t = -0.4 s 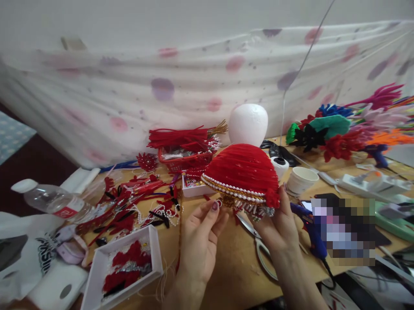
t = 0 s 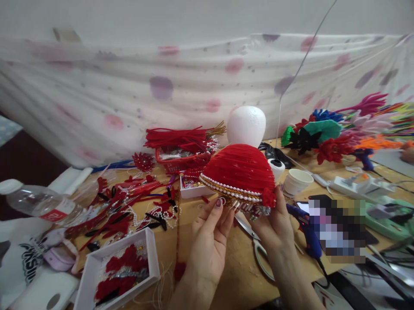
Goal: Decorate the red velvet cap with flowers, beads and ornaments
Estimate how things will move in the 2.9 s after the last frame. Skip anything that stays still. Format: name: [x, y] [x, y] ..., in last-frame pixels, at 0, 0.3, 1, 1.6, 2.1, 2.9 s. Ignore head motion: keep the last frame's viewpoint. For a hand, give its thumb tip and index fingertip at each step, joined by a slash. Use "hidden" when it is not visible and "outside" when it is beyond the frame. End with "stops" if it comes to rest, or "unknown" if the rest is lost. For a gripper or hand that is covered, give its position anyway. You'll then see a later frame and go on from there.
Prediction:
red velvet cap with bead trim: [239, 176] [239, 176] [236, 175] [235, 173] [246, 169] [195, 211]
small pearl ring ornament: [223, 201] [223, 201] [219, 200] [212, 196] hidden hidden
left hand: [221, 205]/[216, 201] [223, 208]/[219, 202] [218, 206]/[215, 199] [210, 204]/[206, 194] [190, 200]/[192, 195] [206, 257]/[192, 232]
right hand: [275, 180]/[263, 176] [275, 182]/[261, 176] [269, 182]/[257, 177] [264, 183]/[251, 176] [281, 180]/[268, 170] [229, 202]/[215, 197]

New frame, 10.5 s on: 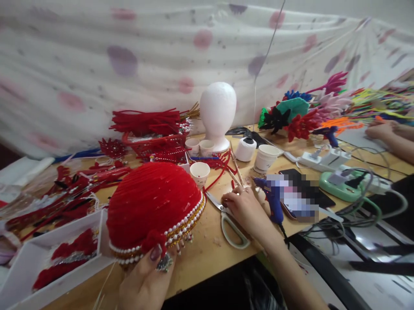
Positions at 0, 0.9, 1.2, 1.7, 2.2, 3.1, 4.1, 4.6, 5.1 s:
red velvet cap with bead trim: [155, 211] [163, 200] stops
small gold flower ornament: hidden [206, 242] [217, 285] [203, 260] [214, 232] [212, 240] [212, 240] [208, 239] [211, 240]
blue hot glue gun: [272, 196] [272, 196] [272, 196] [273, 190] [290, 233] [277, 242] [276, 240] [274, 249] [271, 216]
left hand: [154, 237]/[150, 217] [171, 245]/[174, 254] [220, 275]/[221, 270] [208, 253]/[205, 245] [215, 231]/[215, 232] [211, 239]/[215, 241] [209, 240]/[214, 243] [204, 239]/[209, 240] [210, 242]/[213, 242]
right hand: [228, 199]/[223, 203] [218, 233]/[214, 235] [229, 268]/[228, 262] [260, 194]/[268, 202] [285, 237]/[265, 244] [277, 252]/[272, 262] [272, 252]/[266, 260] [267, 264]/[266, 261] unknown

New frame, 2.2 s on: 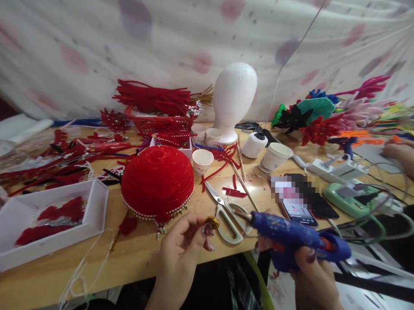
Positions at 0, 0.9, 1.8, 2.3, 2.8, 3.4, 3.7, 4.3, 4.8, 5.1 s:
red velvet cap with bead trim: [158, 182] [158, 182] [158, 182] [158, 182] [158, 182] [158, 182] [158, 182] [163, 181] [158, 163] [158, 157]
small gold flower ornament: [212, 223] [208, 231] [208, 232] [204, 229] [207, 231] [211, 228] [205, 237] [225, 229] [231, 225] [229, 221]
blue hot glue gun: [294, 239] [280, 246] [278, 243] [275, 252] [274, 217] [273, 197] stops
left hand: [211, 222]/[210, 223] [205, 229]/[209, 232] [203, 230]/[208, 234] [198, 228]/[203, 230] [204, 232]/[206, 233] [212, 233]/[210, 234] [209, 241]/[208, 241] [161, 227]/[151, 215] [148, 191]/[146, 180] [161, 183]/[159, 175]
right hand: [288, 241]/[261, 244] [279, 257]/[267, 264] [273, 255]/[261, 262] [266, 268]/[261, 262] unknown

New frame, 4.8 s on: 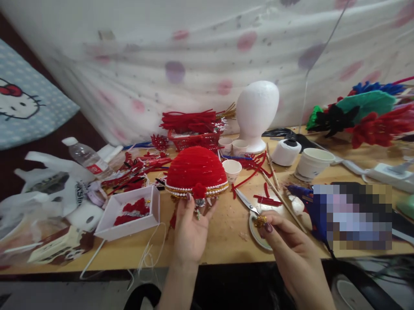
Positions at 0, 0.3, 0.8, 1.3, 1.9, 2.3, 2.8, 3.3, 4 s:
small gold flower ornament: [261, 221] [262, 219] [248, 203] [222, 193] [217, 191] [219, 192] [222, 192] [222, 199] [224, 198]
left hand: [193, 192]/[190, 185] [203, 186]/[200, 181] [193, 185]/[194, 179] [178, 186]/[180, 177] [176, 188]/[179, 179] [177, 191]/[180, 178] [181, 191]/[180, 180] [183, 197]/[182, 186] [188, 198]/[186, 187]
right hand: [263, 227]/[261, 221] [260, 222]/[260, 213] [248, 207]/[248, 204] [224, 194]/[224, 197] [220, 191]/[220, 195] [222, 192]/[222, 195] [225, 193]/[223, 196] [223, 200]/[222, 208] [225, 199]/[227, 209]

